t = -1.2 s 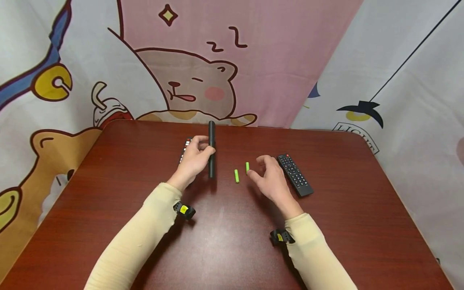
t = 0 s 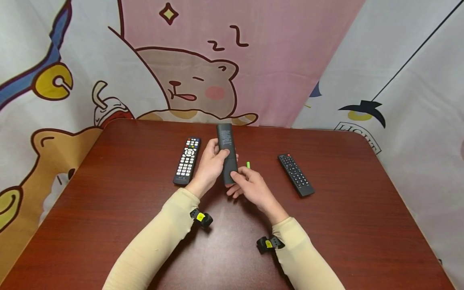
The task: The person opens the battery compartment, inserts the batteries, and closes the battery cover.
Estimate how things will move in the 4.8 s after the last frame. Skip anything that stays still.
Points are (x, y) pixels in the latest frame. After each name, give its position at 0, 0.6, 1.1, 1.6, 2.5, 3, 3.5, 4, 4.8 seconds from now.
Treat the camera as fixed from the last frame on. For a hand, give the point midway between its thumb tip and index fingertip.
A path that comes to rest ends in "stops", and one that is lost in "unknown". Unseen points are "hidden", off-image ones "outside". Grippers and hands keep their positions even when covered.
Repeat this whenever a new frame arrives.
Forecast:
black remote with battery compartment: (228, 153) (227, 153) (225, 152) (223, 151) (218, 148) stops
black battery cover: (230, 173) (229, 172) (228, 172) (227, 171) (239, 165) (254, 164) (264, 166) (266, 171) (263, 174)
left hand: (232, 144) (232, 142) (228, 140) (225, 139) (221, 138) stops
right hand: (235, 174) (234, 174) (235, 176) (235, 174) (248, 172) (263, 171) (274, 172) (276, 175) (278, 178)

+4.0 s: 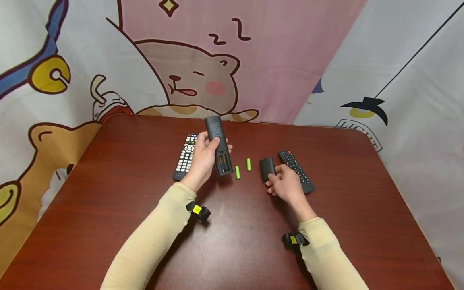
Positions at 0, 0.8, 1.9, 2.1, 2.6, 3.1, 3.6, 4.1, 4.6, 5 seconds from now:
right hand: (276, 173) (278, 175) (263, 173) (259, 174) (247, 175) (241, 175) (241, 180) (244, 180) (244, 177) (245, 175)

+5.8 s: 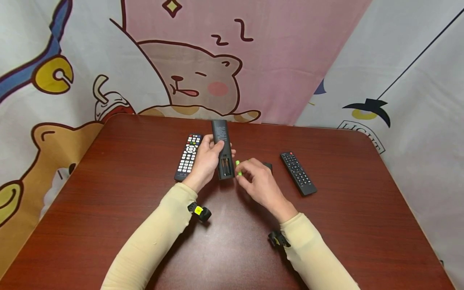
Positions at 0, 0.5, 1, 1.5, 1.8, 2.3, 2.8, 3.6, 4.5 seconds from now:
left hand: (226, 138) (228, 139) (232, 140) stops

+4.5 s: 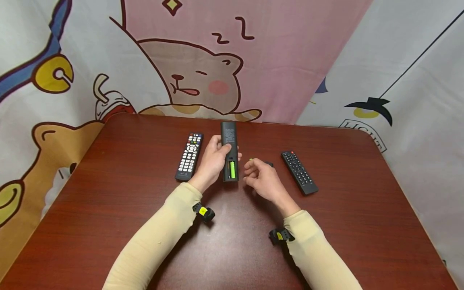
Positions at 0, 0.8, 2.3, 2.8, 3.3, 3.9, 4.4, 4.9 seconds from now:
green battery: (251, 160) (251, 160) (250, 161) (248, 162) (248, 160) (247, 161) (241, 164) (236, 168)
right hand: (250, 174) (257, 171) (255, 163) (249, 162) (251, 160) (249, 162) (243, 163) (238, 165)

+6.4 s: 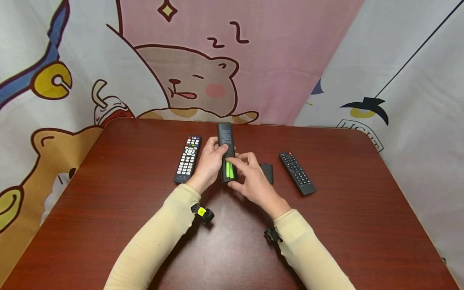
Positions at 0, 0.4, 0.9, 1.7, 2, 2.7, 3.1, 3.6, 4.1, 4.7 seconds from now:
black battery cover: (268, 172) (268, 172) (268, 172) (268, 172) (268, 172) (268, 172) (268, 172) (265, 162) stops
right hand: (233, 172) (232, 172) (231, 173) (238, 170) (242, 169) (256, 166) (263, 167) (268, 167) (267, 169) (270, 170)

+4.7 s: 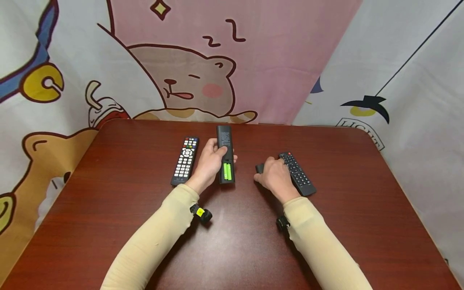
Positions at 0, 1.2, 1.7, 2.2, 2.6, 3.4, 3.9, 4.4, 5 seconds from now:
black battery cover: (260, 168) (259, 168) (256, 168) (250, 170) (245, 171) (237, 175) (235, 175) (233, 173) (233, 172)
right hand: (269, 171) (267, 172) (263, 171) (256, 172) (250, 174) (242, 176) (239, 178) (237, 176) (236, 172)

